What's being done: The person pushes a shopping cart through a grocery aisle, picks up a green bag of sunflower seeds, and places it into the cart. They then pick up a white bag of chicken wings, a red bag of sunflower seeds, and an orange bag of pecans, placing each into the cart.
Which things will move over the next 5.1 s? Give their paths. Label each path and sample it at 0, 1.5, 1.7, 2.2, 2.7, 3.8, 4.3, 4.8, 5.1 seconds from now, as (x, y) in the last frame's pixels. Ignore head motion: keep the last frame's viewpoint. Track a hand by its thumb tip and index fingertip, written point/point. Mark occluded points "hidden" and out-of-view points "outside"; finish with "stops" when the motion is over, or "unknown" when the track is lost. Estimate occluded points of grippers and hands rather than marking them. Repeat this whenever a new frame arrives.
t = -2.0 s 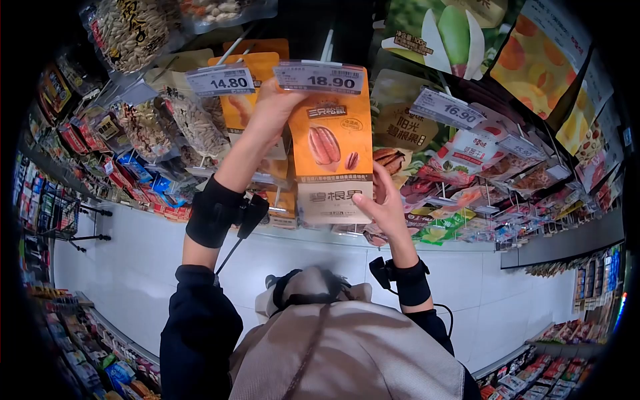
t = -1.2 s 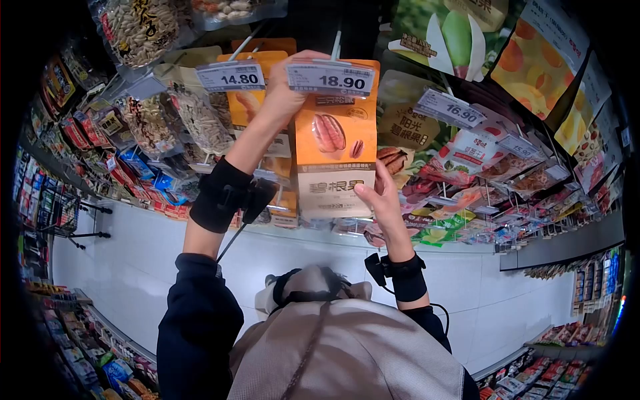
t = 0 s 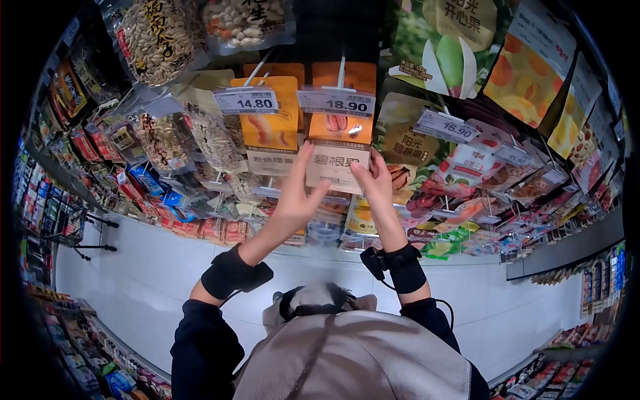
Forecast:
orange bag of pecans: (340, 130) (331, 118) (331, 118) (331, 118) (331, 118) (331, 118) (331, 118) (331, 118) hidden
left hand: (324, 181)/(311, 146) (281, 234)/(275, 214) (262, 242)/(254, 226) (215, 261)/(207, 248) (199, 262)/(191, 249) (177, 262)/(170, 249) (137, 307)/(129, 298) (123, 329)/(116, 325) (101, 310)/(95, 307)
right hand: (354, 164)/(365, 147) (344, 209)/(346, 189) (330, 205)/(334, 184) (275, 220)/(274, 202) (327, 198)/(328, 193) (257, 210)/(257, 197) (160, 253)/(161, 248) (127, 265)/(129, 266) (109, 248)/(111, 250)

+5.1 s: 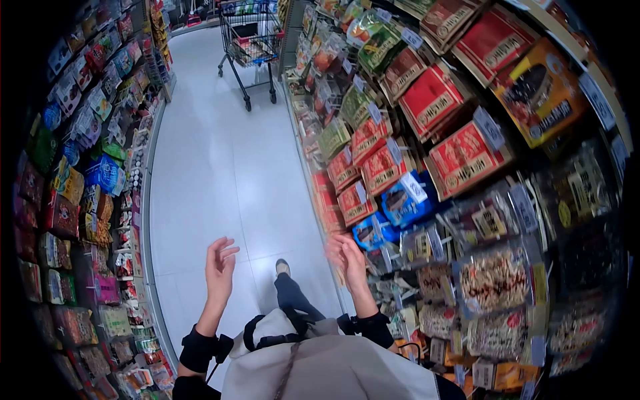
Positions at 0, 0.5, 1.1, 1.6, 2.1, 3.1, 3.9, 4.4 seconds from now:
left hand: (232, 257)/(225, 238) (226, 152)/(223, 139) (174, 88)/(174, 83) (177, 65)/(178, 61) (190, 37)/(190, 35) (192, 21)/(194, 20) (222, 9)/(223, 9) (236, 9)/(238, 10)
right hand: (345, 244)/(335, 236) (324, 146)/(316, 146) (238, 72)/(236, 76) (227, 55)/(225, 59) (229, 29)/(227, 32) (220, 19)/(219, 21) (247, 17)/(246, 19) (253, 21)/(252, 23)

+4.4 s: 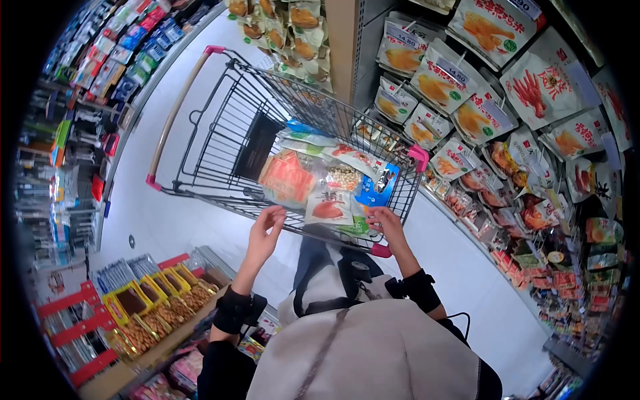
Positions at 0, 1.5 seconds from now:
left hand: (282, 219)/(281, 209) (285, 170)/(289, 161)
right hand: (377, 211)/(371, 211) (355, 210)/(352, 209)

